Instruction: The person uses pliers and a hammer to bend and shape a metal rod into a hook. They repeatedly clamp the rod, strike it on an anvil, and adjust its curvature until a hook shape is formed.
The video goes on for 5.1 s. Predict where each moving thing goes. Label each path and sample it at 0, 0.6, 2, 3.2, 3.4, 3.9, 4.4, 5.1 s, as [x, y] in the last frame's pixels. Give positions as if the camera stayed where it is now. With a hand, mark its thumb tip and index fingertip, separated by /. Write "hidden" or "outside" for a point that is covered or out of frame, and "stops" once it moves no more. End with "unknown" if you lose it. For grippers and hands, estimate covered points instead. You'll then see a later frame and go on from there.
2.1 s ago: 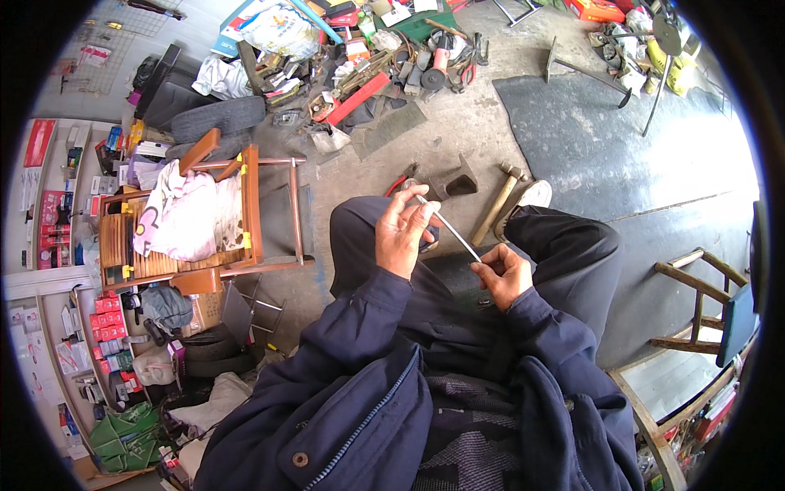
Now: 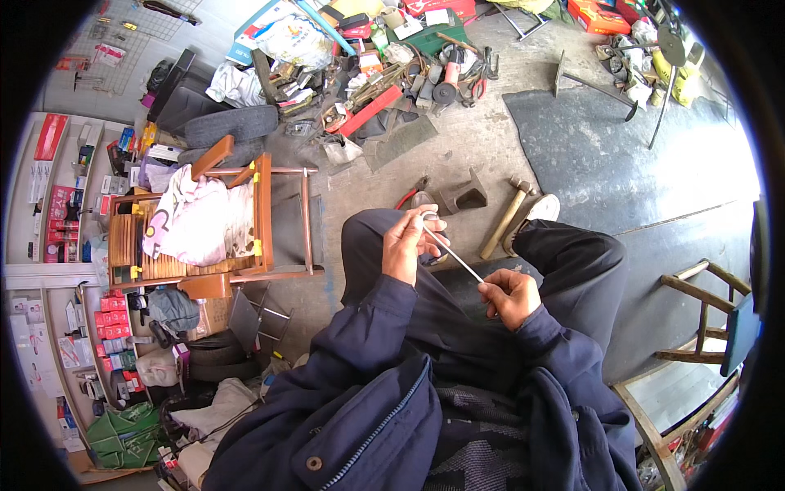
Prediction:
hooked metal rod: [461, 261] [461, 260] [471, 253] [485, 250] [487, 257] [478, 251] [473, 244] [479, 236]
left hand: [416, 216]/[432, 208] [416, 215]/[433, 209] [425, 221]/[430, 214] [461, 241]/[470, 244] [479, 250]/[485, 258] [480, 246]/[483, 257] [473, 236]/[479, 247] [482, 237]/[487, 244]
right hand: [482, 287]/[481, 290] [481, 286]/[480, 291] [488, 273]/[480, 286] [492, 267]/[486, 274] [488, 269]/[486, 278] [477, 275]/[482, 283] [476, 273]/[480, 283] [477, 269]/[475, 278]

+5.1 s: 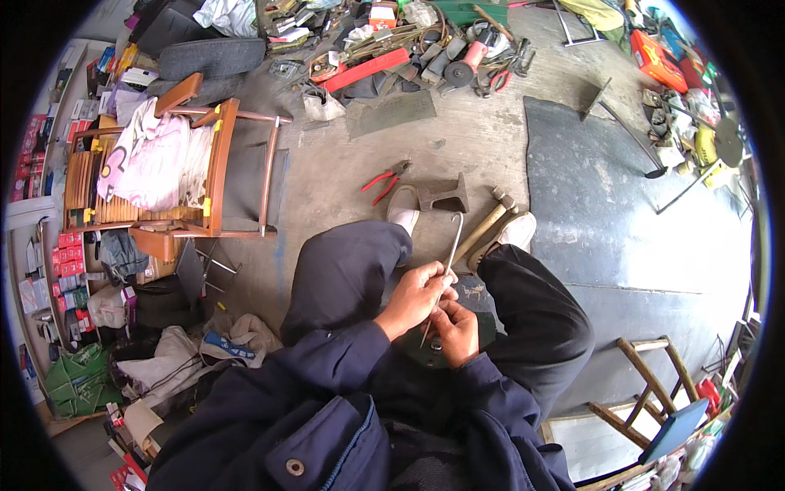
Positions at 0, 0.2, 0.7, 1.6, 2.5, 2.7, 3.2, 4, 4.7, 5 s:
hooked metal rod: [445, 273] [445, 265] [350, 126] [331, 124] [402, 119] [437, 136] [491, 173] [463, 167] [415, 194] [418, 195]
steel rail anvil: [443, 196] [443, 196] [443, 196] [467, 192] [461, 178] stops
left hand: [448, 277]/[451, 284] [446, 265]/[453, 272] [351, 120]/[364, 120] [331, 124]/[346, 125] [398, 120]/[412, 134] [434, 132]/[443, 151] [487, 174]/[485, 190] [458, 168]/[452, 177] [424, 192]/[420, 192] [430, 194]/[430, 191]
right hand: [432, 308]/[427, 316] [438, 306]/[430, 312] [438, 243]/[450, 224] [446, 209]/[455, 195] [498, 197]/[504, 190] [513, 169]/[510, 162] [541, 160]/[529, 167] [515, 145]/[505, 142] [499, 250]/[506, 247] [487, 246]/[495, 249]

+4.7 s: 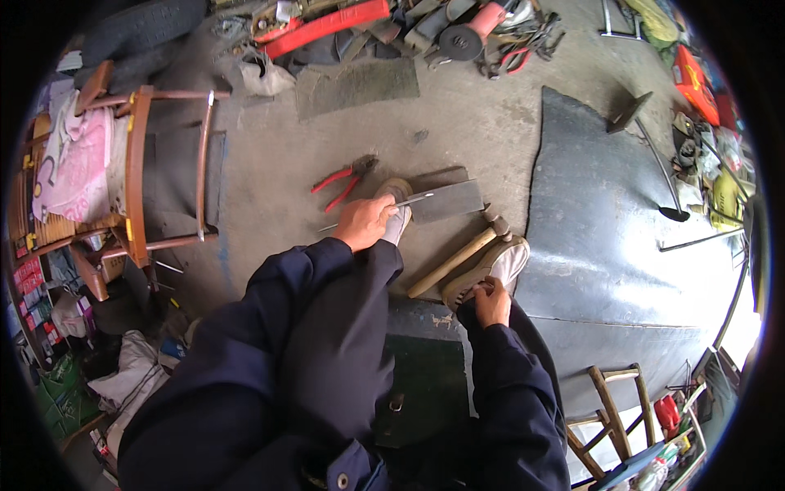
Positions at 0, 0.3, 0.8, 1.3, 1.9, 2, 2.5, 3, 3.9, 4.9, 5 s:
hooked metal rod: [380, 210] [383, 213] [384, 216] [385, 214] [386, 216] [386, 215] [389, 219] [388, 220] [397, 226] [385, 221] [384, 219]
wooden-handled hammer: [461, 255] [461, 255] [472, 274] [463, 264] [472, 247] [475, 247] [468, 258] [505, 243] [463, 251] [440, 274] [440, 274]
left hand: [393, 208]/[387, 207] [400, 212]/[401, 207] [399, 218]/[404, 210] [400, 218]/[408, 209] [400, 220]/[410, 210] [400, 220]/[411, 209] [403, 218]/[411, 210] [401, 221]/[408, 213] [414, 221]/[413, 231] [400, 220]/[399, 223] [401, 220]/[398, 225]
right hand: [480, 283]/[489, 276] [465, 266]/[475, 266] [478, 250]/[475, 253] [459, 267]/[464, 263] [457, 260]/[465, 256] [452, 259]/[461, 255] [455, 264]/[464, 264] [465, 255]/[470, 257] [448, 264]/[460, 265] [461, 249]/[463, 225] [445, 236]/[440, 219]

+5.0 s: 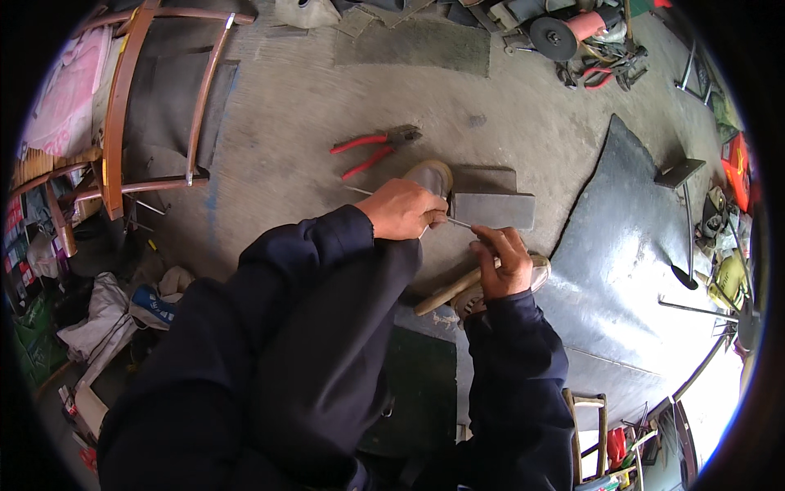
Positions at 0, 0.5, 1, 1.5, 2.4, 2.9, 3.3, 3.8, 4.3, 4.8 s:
hooked metal rod: [420, 210] [498, 169] [495, 170] [501, 161] [450, 168] [453, 162] [453, 160] [411, 142] [395, 142] [381, 133]
red-handled pliers: [378, 147] [378, 147] [379, 148] [432, 188] [433, 213] [427, 212] [427, 208] [400, 190] [389, 186] [380, 180]
steel rail anvil: [491, 203] [491, 203] [491, 203] [491, 203] [491, 203] [491, 203] [491, 203] [491, 203] [494, 200] [490, 171]
left hand: [439, 216]/[433, 219] [381, 169]/[381, 139] [368, 168]/[365, 146] [421, 212]/[423, 211] [410, 238]/[417, 222] [407, 239]/[418, 219] [411, 230]/[406, 208] [397, 221]/[390, 218] [387, 220]/[382, 220] [382, 212]/[380, 211]
right hand: [484, 248]/[485, 229] [502, 240]/[497, 234] [501, 238]/[497, 232] [500, 234]/[497, 225] [486, 239]/[485, 230] [484, 234]/[482, 226] [482, 236]/[480, 227] [473, 237]/[484, 188] [480, 227]/[475, 187] [504, 213]/[521, 177]

